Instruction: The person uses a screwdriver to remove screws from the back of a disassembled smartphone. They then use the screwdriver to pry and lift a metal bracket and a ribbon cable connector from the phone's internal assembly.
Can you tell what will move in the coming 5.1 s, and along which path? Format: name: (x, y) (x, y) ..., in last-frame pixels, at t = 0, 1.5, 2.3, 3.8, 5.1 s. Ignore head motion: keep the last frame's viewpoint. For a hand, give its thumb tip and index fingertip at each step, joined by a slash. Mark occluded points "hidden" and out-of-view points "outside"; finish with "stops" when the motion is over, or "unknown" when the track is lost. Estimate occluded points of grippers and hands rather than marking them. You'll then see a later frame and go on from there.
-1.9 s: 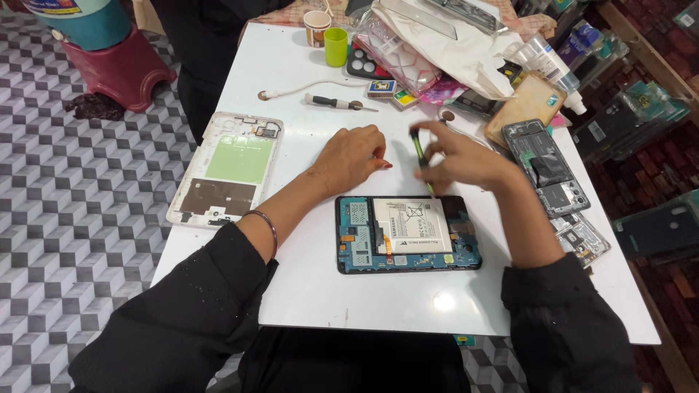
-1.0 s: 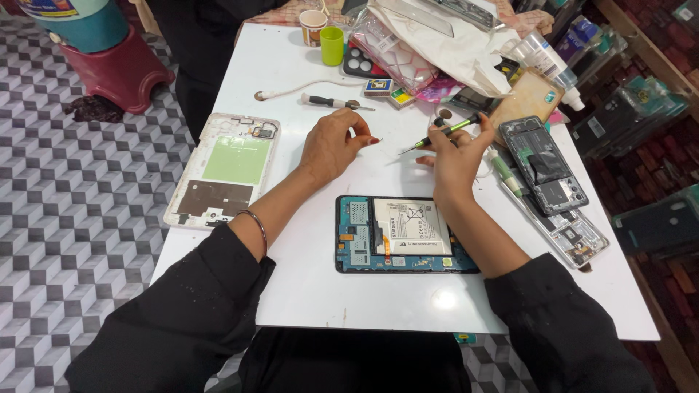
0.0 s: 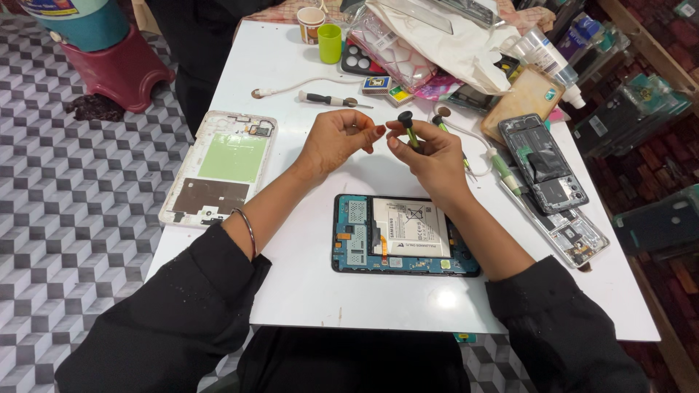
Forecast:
green and black precision screwdriver: (414, 140) (422, 134) (415, 136) (409, 142) (395, 157)
left hand: (383, 130)/(376, 134) (367, 165)/(368, 159) (349, 169)/(352, 163) (349, 158)/(338, 174) (336, 207)/(356, 170)
right hand: (391, 143)/(390, 125) (404, 131)/(404, 135) (397, 140)/(397, 137) (389, 143)/(391, 143) (372, 165)/(374, 162)

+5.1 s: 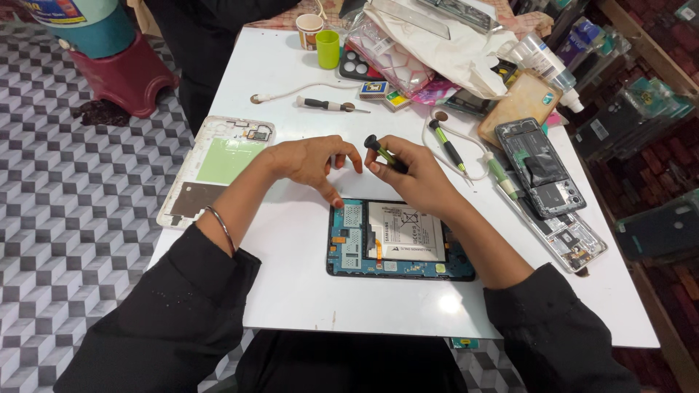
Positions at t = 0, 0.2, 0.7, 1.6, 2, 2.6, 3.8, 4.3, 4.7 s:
green and black precision screwdriver: (392, 160) (393, 157) (393, 159) (404, 146) (407, 146) (422, 139) (426, 139) (431, 145) (430, 144)
right hand: (369, 168)/(371, 166) (369, 164)/(371, 162) (370, 165)/(371, 162) (381, 152)/(388, 133) (378, 160)/(396, 127) (398, 141)/(415, 113) (409, 140)/(410, 111) (418, 158)/(417, 119) (415, 158)/(414, 122)

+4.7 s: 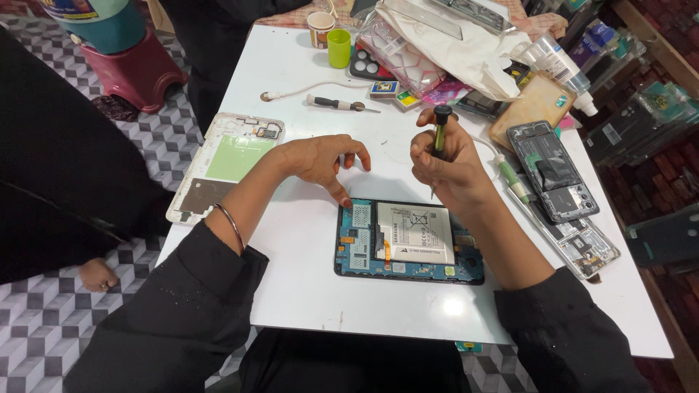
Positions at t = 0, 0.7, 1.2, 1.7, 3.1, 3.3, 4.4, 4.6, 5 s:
green and black precision screwdriver: (439, 145) (479, 124) (562, 102) (498, 137) (486, 212) (505, 222) (501, 217) (507, 217) (501, 230)
left hand: (342, 211)/(362, 172) (345, 209)/(363, 175) (372, 240)/(406, 180) (382, 289)/(433, 220) (436, 312)/(450, 263) (438, 310)/(450, 266) (438, 310)/(450, 273) stops
right hand: (424, 159)/(424, 123) (469, 135)/(469, 98) (551, 117)/(557, 99) (479, 165)/(478, 132) (471, 245)/(463, 214) (486, 250)/(485, 224) (486, 251)/(477, 229) (494, 252)/(484, 229) (489, 271)/(482, 256)

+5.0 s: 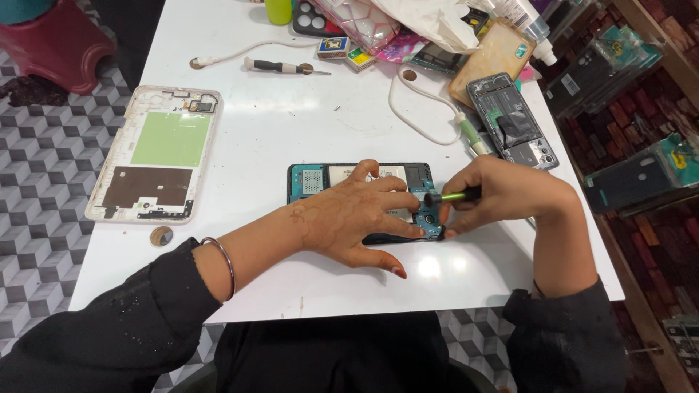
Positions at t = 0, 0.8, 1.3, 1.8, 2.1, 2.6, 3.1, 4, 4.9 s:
green and black precision screwdriver: (464, 195) (456, 201) (457, 203) (462, 186) (462, 187) (461, 180) (449, 182) (351, 133) (371, 78)
left hand: (400, 281)/(417, 243) (400, 281)/(413, 245) (395, 221)/(389, 221) (352, 147)/(345, 141) (362, 167)/(355, 153) (363, 197)/(361, 170) (366, 200)/(361, 173) (317, 130)/(327, 122) (281, 127)/(273, 124)
right hand: (453, 238)/(447, 223) (445, 239)/(438, 228) (447, 238)/(431, 229) (442, 222)/(445, 216) (443, 218)/(445, 215) (439, 209)/(443, 208) (429, 206)/(428, 205) (342, 147)/(344, 144) (363, 66)/(365, 86)

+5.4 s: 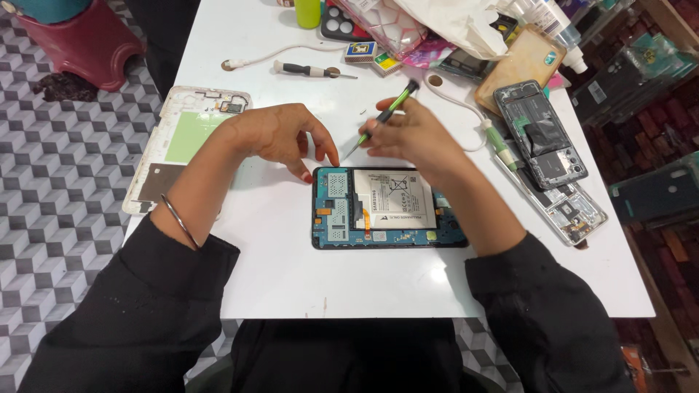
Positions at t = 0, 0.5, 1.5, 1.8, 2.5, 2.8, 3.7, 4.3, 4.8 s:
green and black precision screwdriver: (381, 117) (380, 123) (343, 131) (370, 109) (484, 135) (477, 140) (424, 134) (371, 154) (373, 151)
left hand: (307, 186)/(335, 165) (301, 183)/(332, 168) (327, 186)/(328, 168) (326, 187)/(331, 168) (325, 188)/(339, 171) (327, 185)/(329, 174) (329, 186)/(327, 175) (326, 190)/(314, 174) (327, 191)/(314, 174)
right hand: (373, 117)/(379, 106) (367, 125)/(412, 97) (341, 157)/(344, 93) (372, 127)/(381, 62) (476, 172)/(478, 157) (476, 168)/(475, 158) (402, 146)/(406, 141) (350, 176)/(350, 169) (351, 172)/(347, 166)

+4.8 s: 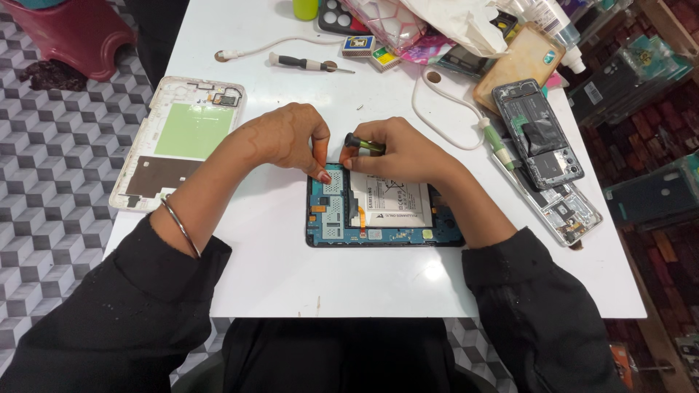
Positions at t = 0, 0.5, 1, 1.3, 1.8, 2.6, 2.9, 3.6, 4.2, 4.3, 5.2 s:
green and black precision screwdriver: (374, 146) (365, 155) (358, 150) (366, 150) (370, 152) (371, 144) (368, 159) (354, 165) (347, 166) (346, 166) (359, 159)
right hand: (351, 167)/(347, 161) (336, 172)/(345, 161) (341, 160)/(344, 155) (349, 160)/(349, 159) (353, 162)/(348, 161) (355, 157)/(354, 159) (361, 171)/(339, 166) (366, 167)/(347, 157) (361, 163)/(347, 155) stops

